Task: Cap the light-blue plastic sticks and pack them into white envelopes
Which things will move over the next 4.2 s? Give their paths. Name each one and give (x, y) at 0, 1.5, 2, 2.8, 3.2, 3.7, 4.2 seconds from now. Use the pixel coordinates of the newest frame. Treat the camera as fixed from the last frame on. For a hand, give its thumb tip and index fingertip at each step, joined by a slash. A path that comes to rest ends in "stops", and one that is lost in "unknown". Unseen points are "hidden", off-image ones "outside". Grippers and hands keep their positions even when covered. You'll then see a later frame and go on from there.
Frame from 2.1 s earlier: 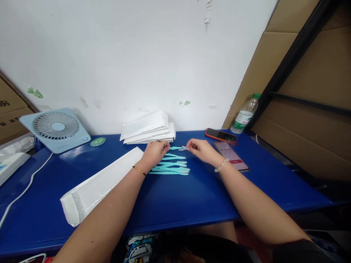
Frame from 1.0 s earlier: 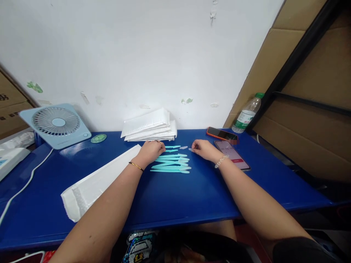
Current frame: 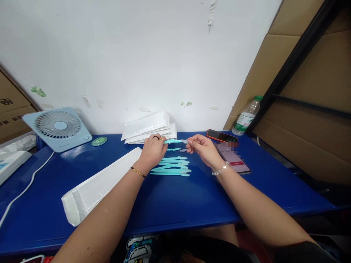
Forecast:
bunch of light-blue plastic sticks: (172, 167) (172, 167) (172, 167) (179, 165) (180, 163) (181, 163) (188, 148)
light-blue plastic stick: (173, 141) (174, 177) (174, 177) hidden hidden hidden hidden
left hand: (167, 144)/(165, 144) (166, 151)/(166, 153) (166, 150)/(166, 152) (171, 173)/(172, 160) (171, 169)/(171, 163) (172, 169)/(173, 162) (185, 156)/(186, 148)
right hand: (189, 141)/(189, 142) (188, 151)/(187, 152) (187, 151)/(185, 152) (188, 156)/(186, 158) (192, 159)/(186, 147) (196, 180)/(180, 152) (180, 159)/(176, 141)

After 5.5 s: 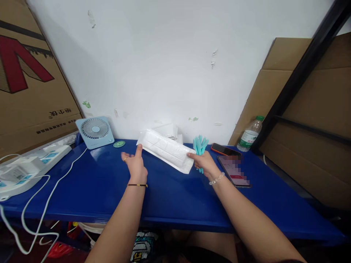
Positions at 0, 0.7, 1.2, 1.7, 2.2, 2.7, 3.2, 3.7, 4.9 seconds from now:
white padded envelope: (166, 150) (181, 161) (184, 155) (177, 158) (171, 158) (195, 137) (198, 146) (201, 145) (201, 145)
white padded envelope: (165, 129) (165, 129) (165, 129) (165, 129) (165, 129) (165, 129) (165, 129) hidden (167, 137)
bunch of light-blue plastic sticks: (200, 150) (208, 146) (220, 141) hidden hidden hidden hidden hidden hidden
left hand: (144, 145)/(133, 141) (173, 172)/(180, 151) (182, 165)/(184, 153) (183, 161)/(182, 145) (174, 152)/(176, 146) (163, 141)/(162, 137) (157, 142)/(155, 140) (159, 146)/(160, 146) (171, 132)/(168, 127)
right hand: (187, 155)/(198, 158) (200, 150)/(206, 153) (216, 132)/(207, 139) (179, 127)/(177, 128) (178, 131)/(177, 121) (213, 123)/(216, 123) (211, 142)/(213, 142) unknown

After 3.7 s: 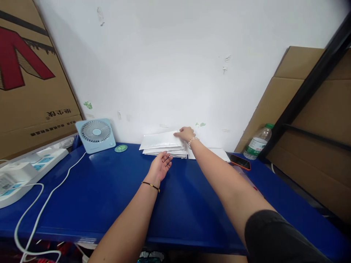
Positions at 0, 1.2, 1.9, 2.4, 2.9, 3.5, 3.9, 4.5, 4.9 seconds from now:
white padded envelope: hidden (184, 146) (163, 133) (141, 176) stops
bunch of light-blue plastic sticks: hidden hidden (207, 176) (202, 179) (211, 183) stops
left hand: (167, 152)/(167, 152) (186, 139)/(181, 133) (170, 134)/(159, 120) (183, 169)/(179, 160) (193, 167)/(190, 171) (190, 171)/(184, 170) (190, 170)/(186, 174) (187, 170)/(186, 168) (195, 169)/(193, 167)

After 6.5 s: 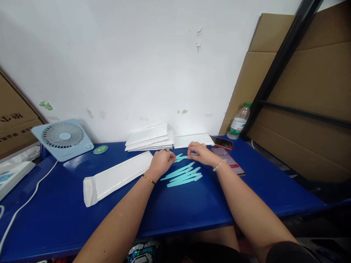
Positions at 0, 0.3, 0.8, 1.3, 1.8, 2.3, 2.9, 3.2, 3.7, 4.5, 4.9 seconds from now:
left hand: (175, 159)/(174, 160) (173, 161)/(174, 155) (178, 162)/(177, 164) (173, 160)/(172, 156) (178, 167)/(178, 167) (171, 160)/(171, 159) (177, 165)/(178, 168) (172, 161)/(171, 160) (178, 169)/(179, 172) (182, 171)/(181, 172) (171, 155)/(173, 159)
right hand: (189, 156)/(191, 157) (192, 160)/(191, 158) (189, 160)/(190, 160) (192, 159)/(192, 158) (187, 165)/(188, 166) (192, 158)/(192, 158) (190, 164)/(191, 164) (194, 161)/(194, 159) (190, 169)/(191, 168) (190, 172)/(192, 172) (195, 147)/(193, 146)

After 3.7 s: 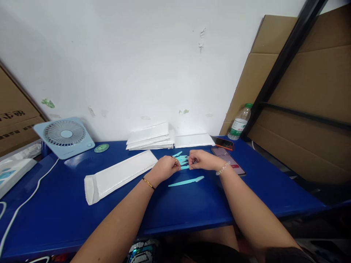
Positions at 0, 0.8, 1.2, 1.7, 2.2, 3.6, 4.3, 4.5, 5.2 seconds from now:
light-blue plastic stick: hidden hidden (176, 152) (177, 153) (185, 168) (181, 179) stops
light-blue plastic stick: hidden hidden hidden hidden hidden (181, 167) (181, 170) (182, 173) (178, 174)
left hand: (179, 168)/(179, 171) (183, 171)/(182, 172) (172, 154)/(173, 159) (173, 156)/(173, 158) (181, 172)/(179, 172) (176, 170)/(174, 171) (176, 172)/(175, 173) (179, 174)/(178, 174) (175, 162)/(172, 167)
right hand: (190, 169)/(192, 167) (191, 172)/(192, 172) (196, 146)/(194, 145) (190, 145)/(190, 147) (192, 156)/(193, 157) (194, 166)/(190, 165) (190, 169)/(190, 169) (189, 172)/(190, 172) (193, 160)/(192, 161)

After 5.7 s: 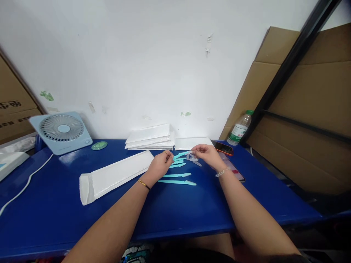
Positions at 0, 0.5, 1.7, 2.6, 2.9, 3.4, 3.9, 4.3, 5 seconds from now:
left hand: (173, 156)/(173, 160) (170, 155)/(170, 159) (172, 156)/(172, 161) (169, 164)/(168, 168) (170, 161)/(168, 166) (172, 164)/(172, 164) (169, 164)/(168, 166) (171, 163)/(170, 165) (166, 160)/(165, 161)
right hand: (194, 153)/(193, 151) (195, 151)/(194, 150) (190, 152)/(191, 154) (195, 163)/(194, 164) (193, 161)/(190, 163) (192, 163)/(188, 163) (192, 161)/(191, 163) (189, 161)/(188, 163) (194, 161)/(194, 160)

